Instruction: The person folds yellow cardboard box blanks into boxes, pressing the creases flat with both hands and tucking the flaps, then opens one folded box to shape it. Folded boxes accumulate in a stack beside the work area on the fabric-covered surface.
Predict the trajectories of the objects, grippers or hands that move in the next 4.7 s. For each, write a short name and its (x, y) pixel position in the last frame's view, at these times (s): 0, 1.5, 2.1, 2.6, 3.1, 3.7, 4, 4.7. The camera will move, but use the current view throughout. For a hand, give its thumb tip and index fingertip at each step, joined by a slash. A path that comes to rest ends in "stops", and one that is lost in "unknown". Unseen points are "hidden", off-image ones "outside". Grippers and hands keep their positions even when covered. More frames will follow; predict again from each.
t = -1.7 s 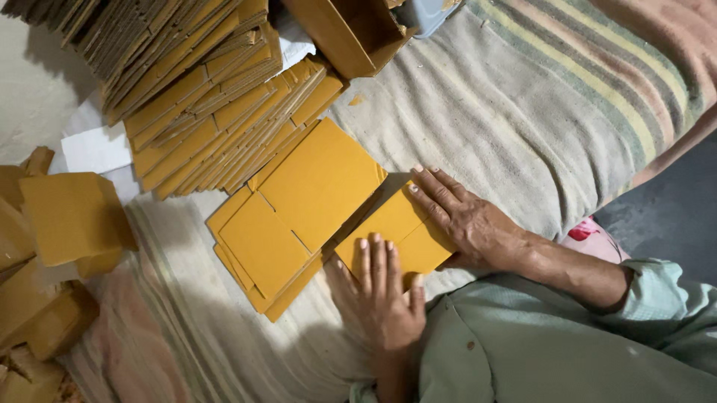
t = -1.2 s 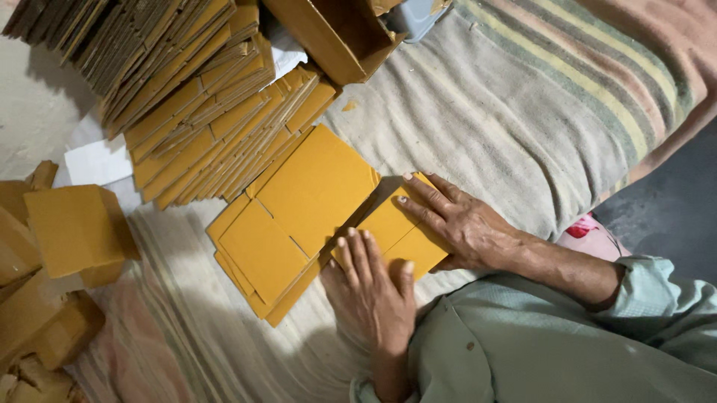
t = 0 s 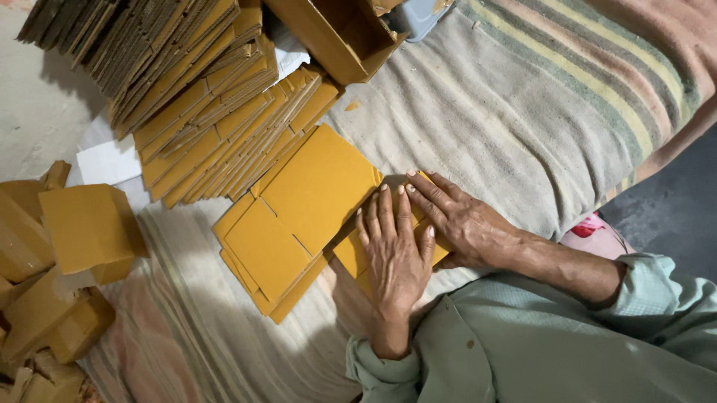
yellow cardboard box: (394, 233) (396, 245) (397, 247) (403, 247) (400, 251) (387, 231) (382, 232) (412, 241)
left hand: (431, 226)/(398, 188) (386, 239)/(356, 216) (385, 243)/(355, 220) (384, 246)/(357, 226) (377, 261)/(312, 258) (376, 257)/(323, 251) (379, 259)/(316, 244) (390, 304)/(361, 256)
right hand: (438, 271)/(406, 186) (399, 228)/(391, 176) (406, 240)/(386, 194) (410, 232)/(390, 186) (412, 241)/(396, 174) (417, 186)/(403, 167) (416, 187)/(410, 187) (457, 232)/(437, 211)

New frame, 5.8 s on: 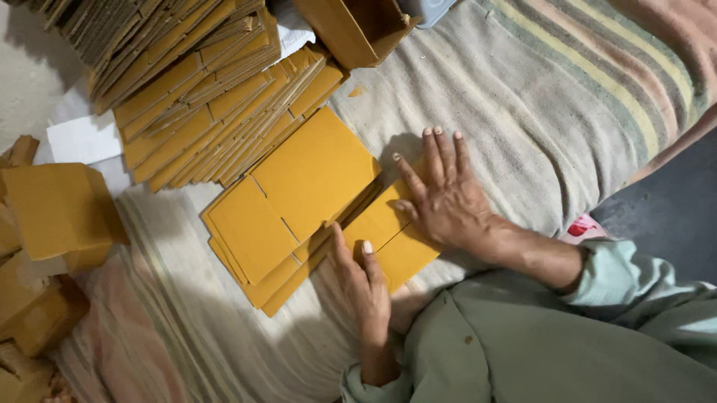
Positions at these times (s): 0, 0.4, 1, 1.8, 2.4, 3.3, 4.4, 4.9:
yellow cardboard box: (394, 229) (398, 233) (402, 229) (409, 224) (403, 230) (400, 228) (401, 227) (408, 230)
left hand: (366, 240)/(334, 220) (354, 236)/(322, 223) (351, 225)/(319, 208) (372, 211)/(365, 216) (372, 215)/(350, 206) (355, 238)/(330, 220) (378, 229)/(350, 214) (385, 235)/(359, 213)
right hand: (397, 203)/(401, 155) (406, 188)/(403, 143) (409, 171)/(409, 127) (373, 207)/(388, 195) (396, 192)/(400, 162) (414, 181)/(413, 139) (391, 203)/(384, 157) (392, 224)/(385, 180)

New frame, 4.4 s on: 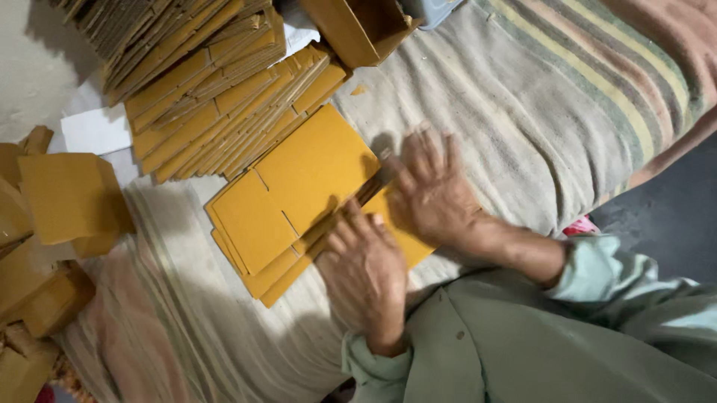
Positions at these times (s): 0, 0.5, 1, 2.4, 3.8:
left hand: (376, 225)/(349, 210) (383, 231)/(358, 209) (384, 234)/(353, 212) (356, 234)/(328, 214) (383, 245)/(329, 230)
right hand: (390, 201)/(384, 155) (391, 221)/(385, 177) (397, 219)/(394, 174) (398, 195)/(394, 150) (416, 183)/(432, 142)

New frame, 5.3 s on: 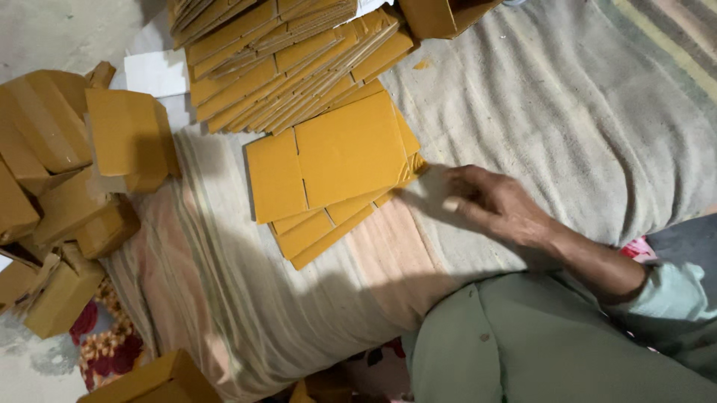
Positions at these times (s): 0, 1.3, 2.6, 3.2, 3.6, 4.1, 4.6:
yellow cardboard box: (327, 157) (329, 156) (408, 231) (411, 199) (423, 209) (414, 200) (415, 206)
left hand: (244, 364)/(234, 330) (275, 183)/(231, 193) (353, 285)/(298, 251) (395, 262)/(359, 228) (410, 279)/(325, 224) (379, 235)/(345, 209) (385, 228)/(339, 196)
right hand: (445, 209)/(440, 175) (393, 184)/(402, 160) (537, 186)/(483, 130) (527, 170)/(461, 105) (492, 246)/(462, 189) (467, 180)/(466, 142) (458, 166)/(453, 137)

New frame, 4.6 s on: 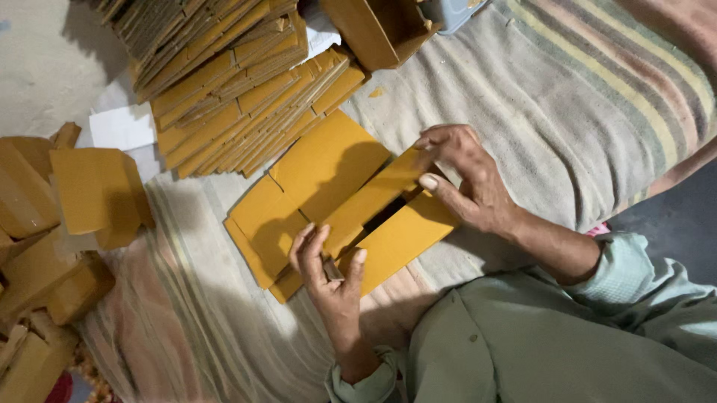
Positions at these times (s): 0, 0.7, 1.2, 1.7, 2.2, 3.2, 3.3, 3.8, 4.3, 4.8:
yellow cardboard box: (383, 222) (396, 214) (394, 221) (393, 221) (397, 222) (394, 231) stops
left hand: (362, 248)/(314, 223) (332, 305)/(288, 237) (394, 234)/(351, 201) (357, 208)/(346, 196) (359, 210)/(348, 200) (369, 209)/(351, 196) (367, 211)/(352, 201) (369, 206)/(353, 200) (365, 209)/(353, 198) (362, 212)/(355, 202)
right hand: (421, 180)/(412, 154) (344, 300)/(314, 238) (400, 214)/(402, 153) (402, 205)/(405, 145) (399, 194)/(387, 153) (382, 199)/(390, 169) (378, 202)/(382, 172) (392, 193)/(393, 173) (385, 200)/(391, 170) (394, 188)/(391, 168)

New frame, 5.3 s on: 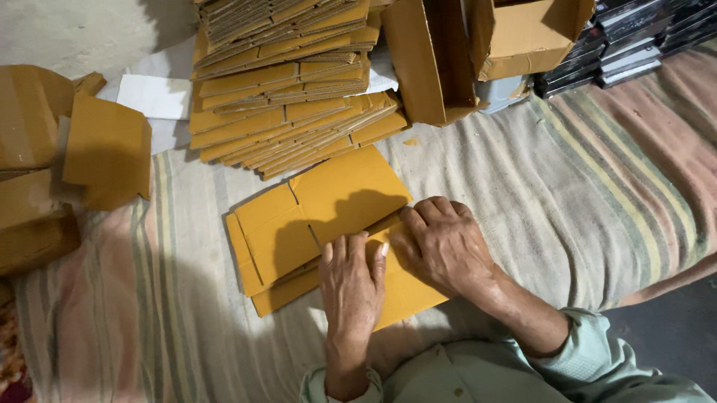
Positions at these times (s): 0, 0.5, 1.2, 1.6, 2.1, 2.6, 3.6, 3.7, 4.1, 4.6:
yellow cardboard box: (399, 272) (397, 272) (401, 268) (402, 265) (404, 264) (401, 262) (407, 253) (406, 255) (404, 254) (397, 268)
left hand: (374, 244)/(366, 235) (372, 242)/(365, 233) (374, 241)/(362, 221) (390, 276)/(364, 235) (408, 311)/(359, 243) (390, 319)/(348, 258) (400, 295)/(382, 248) (406, 295)/(381, 248) (401, 261)/(375, 227) (366, 230)/(353, 239)
right hand: (403, 238)/(409, 212) (395, 242)/(408, 210) (385, 250)/(385, 210) (417, 237)/(421, 189) (430, 276)/(428, 211) (455, 281)/(442, 218) (422, 287)/(408, 242) (420, 294)/(412, 238) (401, 282)/(395, 229) (409, 225)/(418, 212)

